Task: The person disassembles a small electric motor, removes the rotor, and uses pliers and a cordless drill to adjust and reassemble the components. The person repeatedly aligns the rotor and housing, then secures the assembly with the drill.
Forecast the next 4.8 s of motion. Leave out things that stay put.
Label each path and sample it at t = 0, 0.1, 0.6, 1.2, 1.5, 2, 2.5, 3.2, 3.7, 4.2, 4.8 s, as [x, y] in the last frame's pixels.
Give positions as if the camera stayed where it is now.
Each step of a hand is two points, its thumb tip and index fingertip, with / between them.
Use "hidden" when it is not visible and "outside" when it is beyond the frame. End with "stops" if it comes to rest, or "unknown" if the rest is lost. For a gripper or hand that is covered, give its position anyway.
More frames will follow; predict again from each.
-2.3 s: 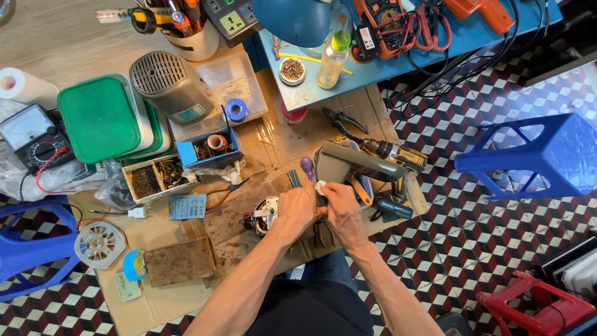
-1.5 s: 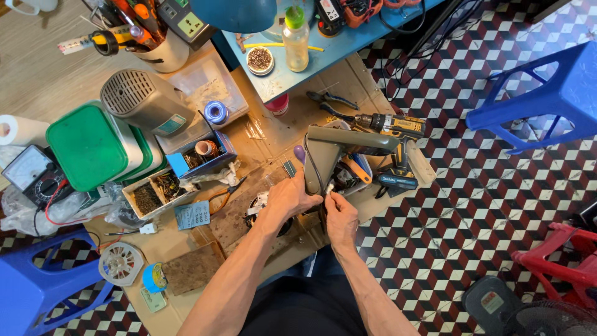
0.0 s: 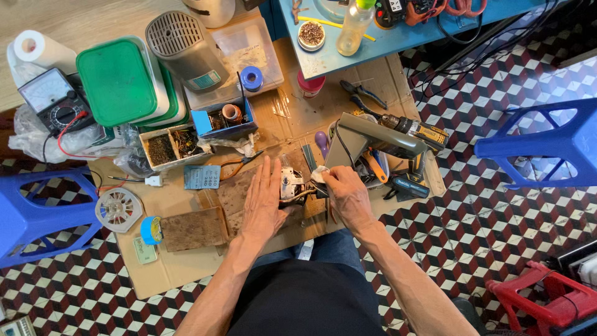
electric fan motor with hinged grey mount: [290, 186] [287, 185] [260, 193] [260, 193] [256, 188] [254, 186] [258, 180] [263, 177] [269, 173] [272, 171] [273, 169]
crumpled white tissue: [319, 174] [324, 176] [315, 143] [305, 151] [302, 153] [304, 155] hidden hidden [338, 153] [319, 168] [331, 165]
left hand: [294, 211]/[276, 159] [296, 209]/[273, 157] [300, 220]/[297, 213] [311, 192]/[307, 187] [310, 185]/[306, 180] [314, 174]/[308, 181] [309, 166]/[314, 173] [325, 167]/[333, 164] [340, 168]/[344, 169] [345, 172]/[347, 174] [356, 171]/[356, 166]
right hand: [331, 185]/[326, 175] [334, 187]/[331, 180] [322, 152]/[323, 143] [292, 139]/[290, 131] [293, 148]/[301, 149] [295, 161]/[294, 156] [311, 149]/[315, 141] [339, 162]/[337, 155] [337, 148]/[332, 145] [318, 165]/[323, 164] [329, 163]/[335, 162]

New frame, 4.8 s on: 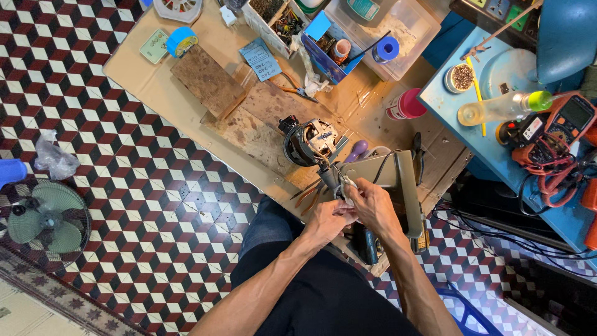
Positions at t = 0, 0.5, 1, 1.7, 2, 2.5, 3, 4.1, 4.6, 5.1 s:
electric fan motor with hinged grey mount: [312, 142] [311, 145] [308, 150] [306, 159] [306, 159] [309, 160] [311, 157] [303, 162] stops
crumpled white tissue: [347, 190] [353, 200] [384, 184] [329, 173] [348, 167] [327, 176] [345, 174] [359, 160] [333, 149] [309, 139]
left hand: [356, 215]/[357, 212] [340, 192]/[348, 194] [304, 192]/[302, 196] [311, 161]/[290, 138] [312, 160]/[289, 138] [315, 158]/[291, 136] [316, 158]/[293, 135] [307, 162]/[284, 149] [308, 162]/[290, 154] [309, 160]/[290, 153]
right hand: [349, 187]/[351, 192] [359, 209]/[361, 205] [383, 195]/[379, 187] [328, 177]/[327, 175] [351, 171]/[350, 172] [334, 178]/[332, 178] [353, 175]/[351, 172] [361, 169]/[361, 164] [332, 159]/[327, 156] [316, 140]/[308, 141]

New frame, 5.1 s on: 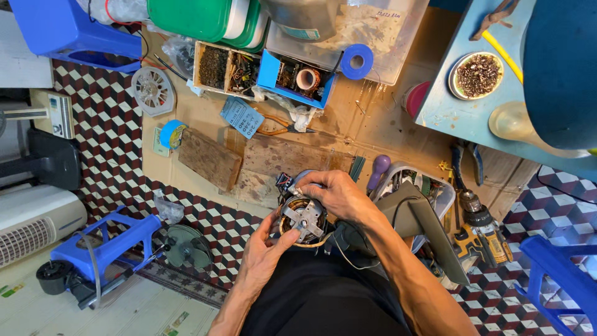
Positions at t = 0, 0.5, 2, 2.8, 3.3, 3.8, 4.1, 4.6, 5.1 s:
electric fan motor with hinged grey mount: [304, 220] [308, 216] [295, 224] [291, 216] [301, 209] [324, 208] [339, 203] [358, 206] [350, 204]
crumpled white tissue: [299, 190] [300, 182] [319, 194] [259, 180] [261, 195] [262, 208] [278, 202] [288, 197] hidden
left hand: [295, 232]/[286, 209] [297, 226]/[286, 206] [268, 219]/[274, 189] [261, 172]/[265, 178] [261, 187]/[270, 178] [258, 207]/[266, 201] [273, 207]/[278, 196] [285, 198]/[286, 187] [310, 214]/[316, 196]
right hand: [305, 190]/[300, 190] [311, 186]/[307, 187] [334, 203]/[333, 190] [285, 241]/[323, 200] [287, 232]/[322, 182] [315, 232]/[348, 178] [330, 225]/[364, 173] [350, 226]/[387, 173] [345, 227]/[376, 163]

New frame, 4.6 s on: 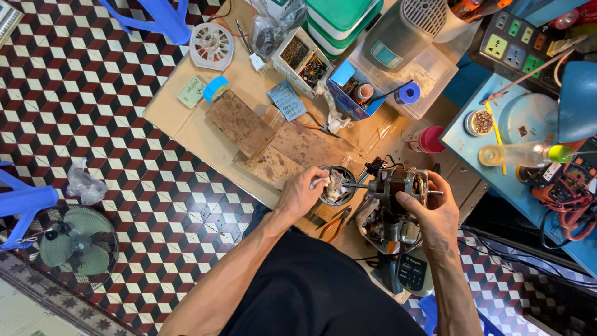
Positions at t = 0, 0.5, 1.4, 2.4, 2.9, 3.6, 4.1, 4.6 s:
electric fan motor with hinged grey mount: [402, 189] [397, 186] [396, 194] [507, 258] [496, 275] [345, 214] [334, 209] [334, 202]
crumpled white tissue: [322, 182] hidden hidden hidden hidden [314, 230] hidden hidden
left hand: [320, 182]/[323, 174] [349, 195]/[352, 184] [340, 195]/[344, 180] [358, 252]/[355, 234] [372, 282]/[375, 254] [337, 190]/[341, 200] [332, 191]/[340, 197] [320, 194]/[326, 189]
right hand: [401, 197]/[423, 172] [398, 197]/[418, 165] [388, 212]/[419, 174] [524, 285]/[548, 248] [486, 297]/[547, 270] [327, 228]/[362, 210] [317, 221]/[350, 211] [394, 234]/[382, 226]

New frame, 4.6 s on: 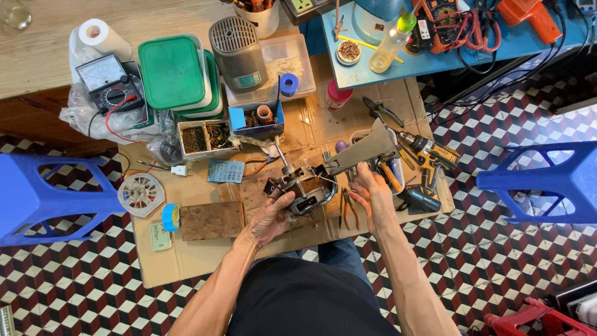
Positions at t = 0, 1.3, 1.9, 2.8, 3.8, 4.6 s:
electric fan motor with hinged grey mount: [307, 190] [302, 201] [308, 203] [339, 200] [306, 203] [300, 192]
left hand: [289, 196]/[295, 188] [286, 201]/[293, 199] [285, 204]/[298, 208] [326, 209]/[324, 208] [304, 212]/[295, 209] [293, 203]/[272, 197]
right hand: [365, 166]/[357, 169] [356, 178]/[352, 176] [354, 177]/[350, 172] [398, 176]/[387, 169] [344, 166]/[339, 167] [349, 162]/[344, 162]

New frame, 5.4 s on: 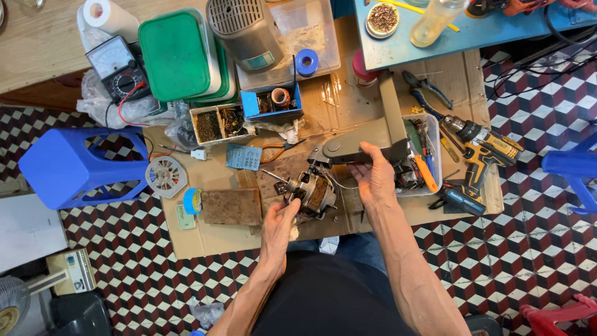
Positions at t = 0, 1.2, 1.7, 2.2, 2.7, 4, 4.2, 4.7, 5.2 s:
electric fan motor with hinged grey mount: [313, 193] [319, 190] [319, 189] [304, 205] [304, 205] [304, 195] [309, 199] [320, 197] [328, 204]
crumpled white tissue: [293, 231] hidden [276, 215] [297, 213] hidden hidden hidden [341, 176] [352, 251]
left hand: [295, 203]/[291, 202] [303, 196]/[311, 205] [274, 214]/[279, 201] [288, 203]/[296, 202] [301, 223]/[322, 213] [319, 225]/[305, 170] [318, 227]/[303, 166] [304, 211]/[289, 167] [289, 188]/[300, 187]
right hand: [366, 146]/[364, 145] [376, 139]/[373, 139] [378, 147]/[369, 146] [361, 230]/[354, 219] [303, 232]/[300, 216] [315, 183]/[318, 178] [317, 185]/[318, 180] [345, 172]/[352, 171] [360, 247]/[361, 244]

